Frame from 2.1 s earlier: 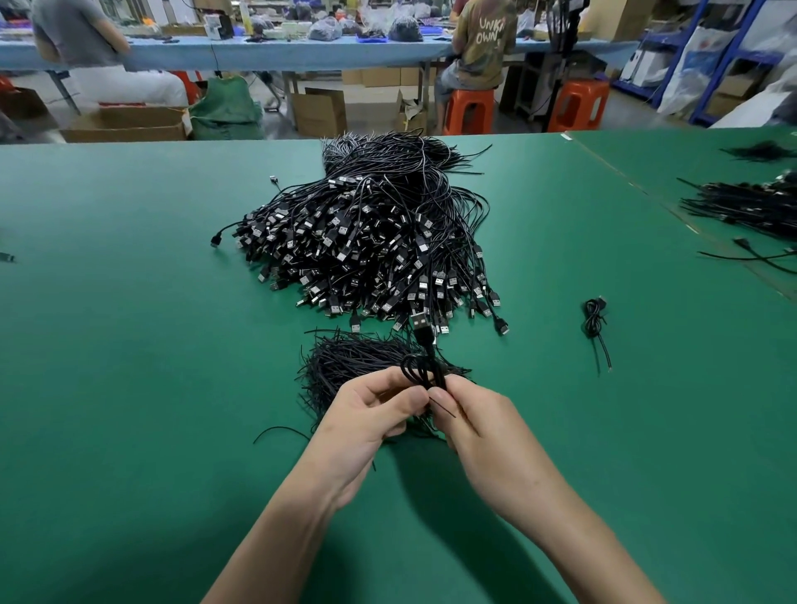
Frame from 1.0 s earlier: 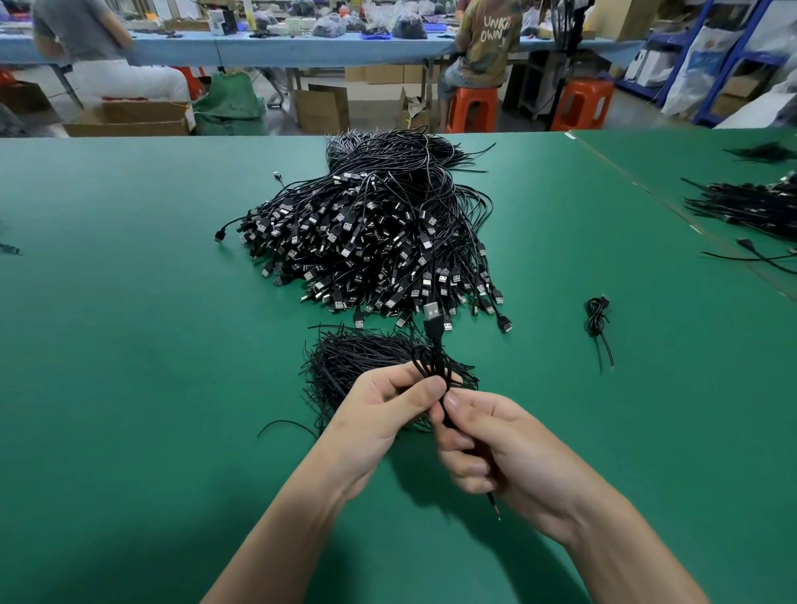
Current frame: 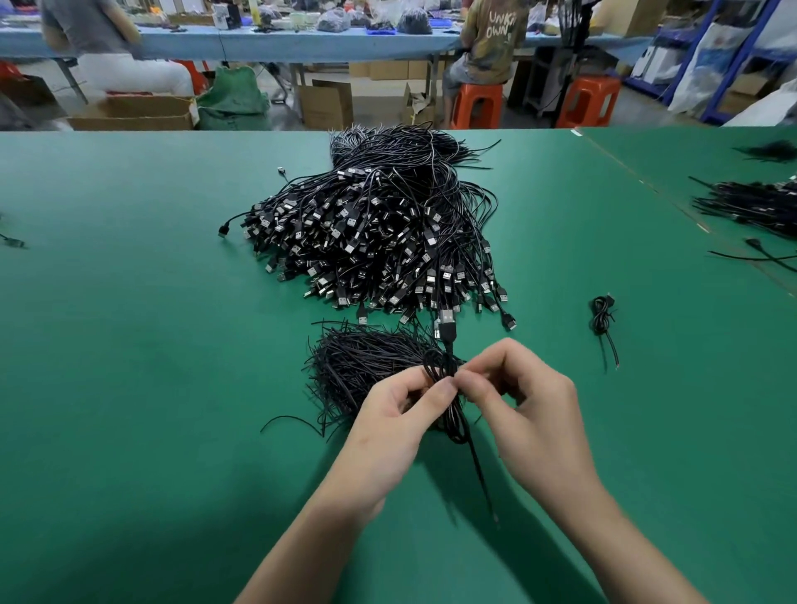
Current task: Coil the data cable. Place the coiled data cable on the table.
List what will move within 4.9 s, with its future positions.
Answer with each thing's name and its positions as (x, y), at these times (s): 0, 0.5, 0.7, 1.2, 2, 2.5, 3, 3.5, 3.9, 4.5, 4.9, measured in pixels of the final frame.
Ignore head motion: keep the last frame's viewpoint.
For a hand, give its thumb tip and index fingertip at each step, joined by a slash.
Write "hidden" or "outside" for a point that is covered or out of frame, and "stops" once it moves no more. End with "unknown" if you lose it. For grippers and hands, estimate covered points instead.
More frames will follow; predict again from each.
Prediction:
black USB data cable: (451, 396) (467, 392) (464, 355) (449, 351) (443, 375) (471, 366) (491, 371) (605, 297) (584, 292) stops
black USB data cable: hidden hidden hidden hidden hidden hidden hidden hidden (418, 291) (506, 352) (494, 379)
black twist tie: (456, 377) (470, 365) (473, 367) hidden hidden hidden hidden hidden hidden hidden hidden
left hand: (458, 380)/(475, 387) (456, 367)/(467, 354) (455, 375)/(446, 309) (461, 377)/(458, 352) (436, 372)/(427, 342) (443, 373)/(467, 345) (451, 350)/(468, 348) (410, 297)/(401, 287) (411, 278)/(401, 302) (447, 317)/(452, 320) (481, 312)/(475, 329)
right hand: (460, 371)/(466, 384) (473, 353)/(476, 368) (472, 353)/(473, 365) (460, 344)/(463, 356) (446, 355)/(451, 368) (460, 372)/(469, 367) (480, 338)/(455, 353) (579, 306)/(608, 287) (470, 297)/(455, 306) (483, 285)/(474, 313) (476, 387)/(515, 456)

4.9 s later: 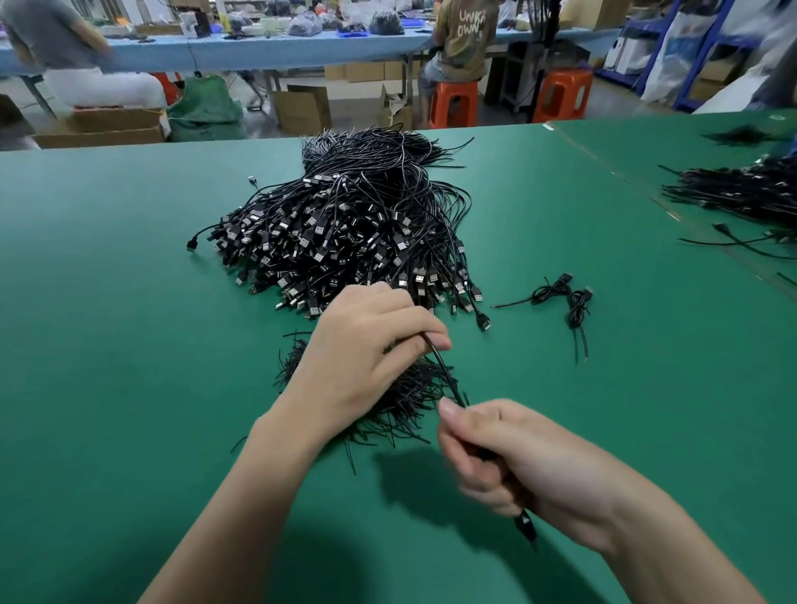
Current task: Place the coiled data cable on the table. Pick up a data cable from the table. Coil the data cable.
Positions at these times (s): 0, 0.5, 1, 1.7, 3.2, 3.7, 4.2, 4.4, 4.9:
black USB data cable: (453, 389) (470, 348) (447, 418) (455, 407) (431, 404) (415, 393) (413, 388) (412, 392) (404, 378)
left hand: (439, 319)/(438, 336) (433, 383)/(441, 381) (425, 355)/(419, 358) (439, 333)/(435, 353) (422, 374)/(410, 389) (407, 361)/(406, 382) (400, 354)/(403, 370) (408, 361)/(404, 376) (404, 359)/(398, 388)
right hand: (432, 399)/(473, 468) (449, 297)/(404, 295) (424, 363)/(402, 440) (441, 350)/(412, 423) (405, 394)/(395, 423) (411, 389)/(411, 399) (394, 410)/(383, 423) (395, 409)/(399, 432) (418, 384)/(407, 384)

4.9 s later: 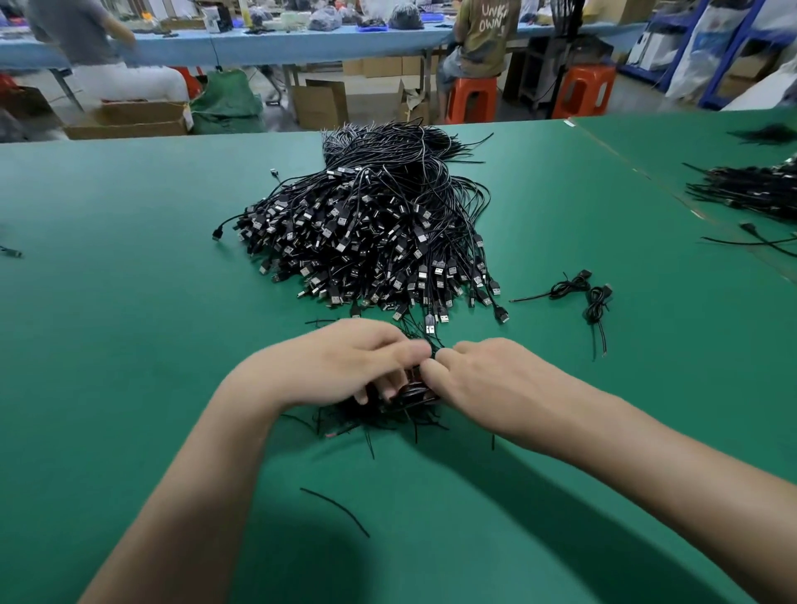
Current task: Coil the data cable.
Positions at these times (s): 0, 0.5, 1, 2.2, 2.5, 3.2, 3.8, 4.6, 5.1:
black USB data cable: (426, 364) (436, 366) (449, 346) (455, 364) (444, 355) (467, 349) (462, 349) (452, 338) (438, 299)
black twist tie: hidden hidden hidden hidden hidden hidden hidden (385, 334) (416, 305)
left hand: (428, 344)/(420, 373) (437, 365)/(422, 397) (442, 354)/(466, 387) (457, 328)/(445, 373) (453, 327)/(466, 340) (386, 375)/(389, 375) (385, 358)/(382, 361) (372, 335)/(382, 333) (408, 306)/(423, 298)
right hand: (439, 370)/(428, 370) (425, 380)/(453, 364) (442, 350)/(414, 353) (449, 348)/(443, 373) (445, 353)/(450, 393) (465, 354)/(467, 394) (460, 356)/(463, 395) (447, 347)/(448, 385) (435, 308)/(440, 347)

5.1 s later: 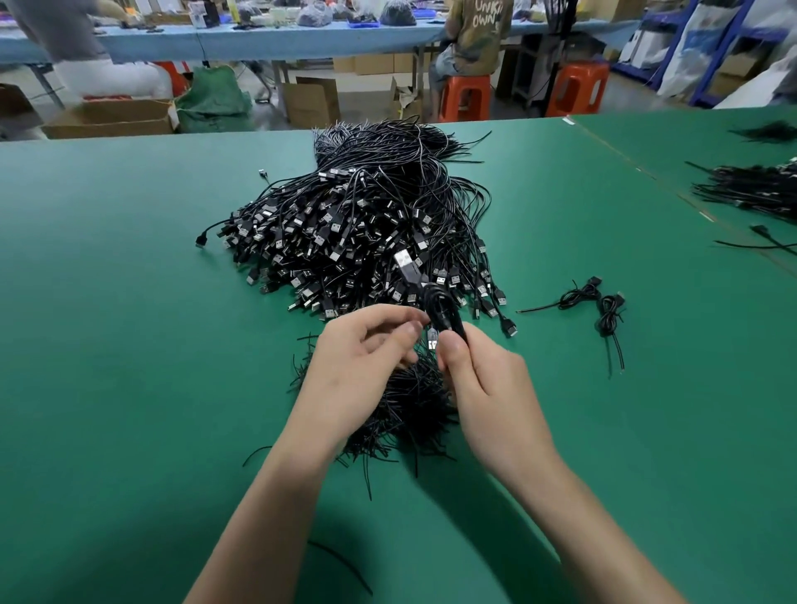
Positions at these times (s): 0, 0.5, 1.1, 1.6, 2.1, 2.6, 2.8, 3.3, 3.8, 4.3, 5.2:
black USB data cable: (447, 321) (438, 277) (436, 282) (408, 250) (399, 232) (402, 246) (405, 247) (411, 261) (405, 252) (391, 254) (410, 250)
black twist tie: (421, 326) (414, 302) (421, 311) (425, 275) (423, 258) (423, 257) (414, 254) (424, 266) (413, 252) (408, 259) (419, 246)
left hand: (412, 327)/(429, 319) (412, 306)/(432, 289) (429, 316)/(437, 295) (407, 269)/(417, 266) (402, 257)/(406, 257) (409, 266)/(399, 274) (400, 259)/(408, 275) (403, 270)/(416, 288) (397, 254)/(422, 261) (394, 262)/(410, 267) (410, 263)/(414, 257)
right hand: (444, 331)/(451, 376) (436, 285)/(438, 329) (431, 292)/(435, 342) (406, 259)/(419, 303) (400, 245)/(415, 288) (405, 262)/(415, 294) (404, 255)/(394, 289) (409, 271)/(420, 305) (415, 266)/(408, 289) (399, 267)/(395, 298) (421, 251)/(431, 257)

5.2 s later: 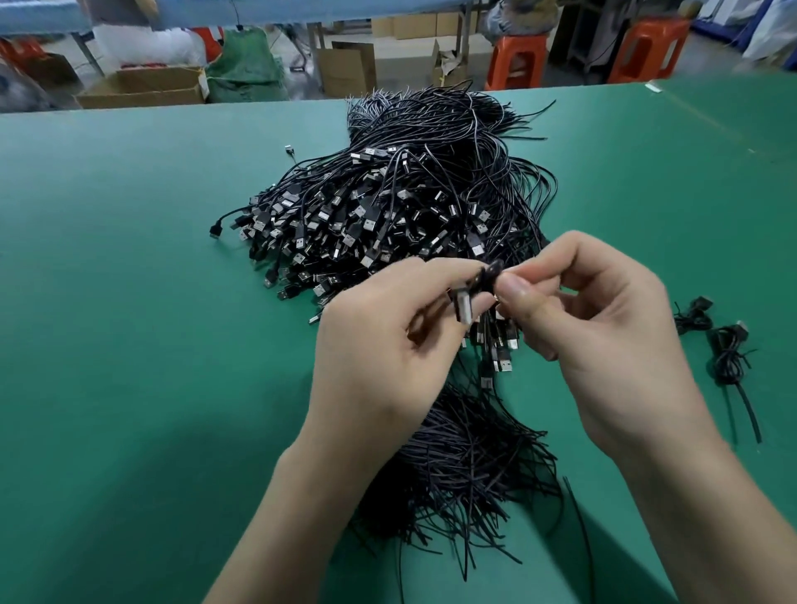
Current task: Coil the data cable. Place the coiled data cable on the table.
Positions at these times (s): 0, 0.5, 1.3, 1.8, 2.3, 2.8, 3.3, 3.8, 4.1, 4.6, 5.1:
black USB data cable: (481, 280) (497, 287) (496, 290) (490, 294) (475, 283) (486, 277) (493, 288) (497, 301) (517, 304) (677, 331) (654, 302)
black twist tie: (497, 276) (491, 289) (482, 293) (482, 296) (477, 296) (497, 284) (482, 301) (489, 296) hidden hidden hidden
left hand: (478, 298)/(484, 289) (471, 293)/(441, 233) (458, 295)/(460, 244) (456, 300)/(464, 265) (473, 313)/(458, 276) (449, 300)/(481, 282) (469, 312)/(465, 243) (445, 307)/(486, 312) (461, 308)/(478, 298) (469, 246)/(464, 208) (454, 211)/(452, 207)
right hand: (499, 284)/(517, 296) (496, 289)/(521, 298) (495, 293)/(492, 298) (497, 291)/(507, 318) (486, 286)/(491, 327) (505, 285)/(518, 308) (490, 297)/(507, 319) (490, 290)/(512, 317) (492, 271)/(492, 320) (655, 299)/(688, 302) (553, 317)/(564, 303)

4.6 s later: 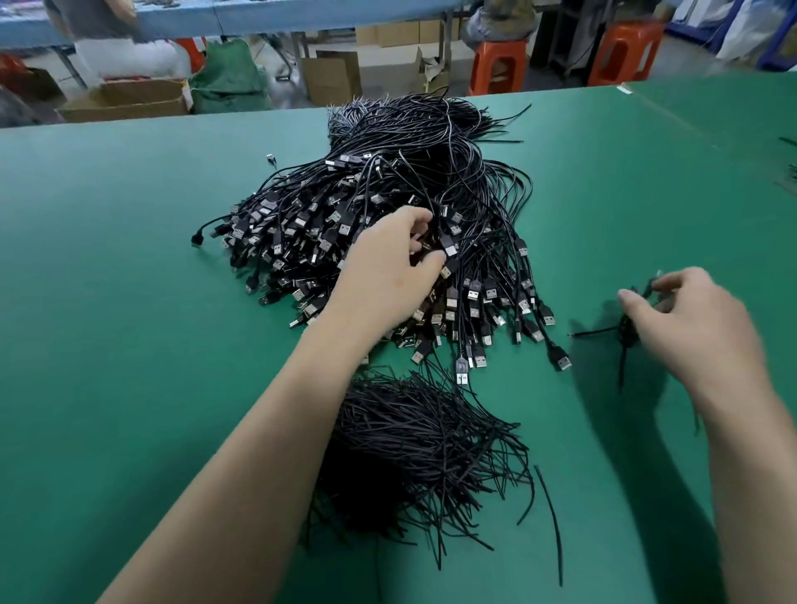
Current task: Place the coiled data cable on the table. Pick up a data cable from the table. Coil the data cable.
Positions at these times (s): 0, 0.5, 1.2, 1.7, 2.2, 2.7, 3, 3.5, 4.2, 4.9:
black USB data cable: (633, 321) (591, 295) stops
black USB data cable: hidden (428, 222) (508, 277) (476, 322) (632, 274) (490, 252) (575, 265) (456, 266) (457, 292) (461, 318)
left hand: (438, 247)/(433, 211) (427, 214)/(425, 211) (533, 333)/(531, 323) (431, 271)/(454, 269) (541, 325)/(558, 310) (428, 257)/(465, 252) (498, 323)/(523, 372) (426, 248)/(450, 283) (457, 330)/(432, 335) (438, 288)/(449, 294)
right hand: (619, 293)/(652, 295) (523, 313)/(534, 300) (503, 259)/(478, 312) (456, 301)/(466, 369) (706, 141)/(634, 171) (503, 235)/(517, 293) (623, 189)/(565, 223) (466, 269)/(455, 319) (444, 281)/(446, 325) (443, 308)/(423, 352)

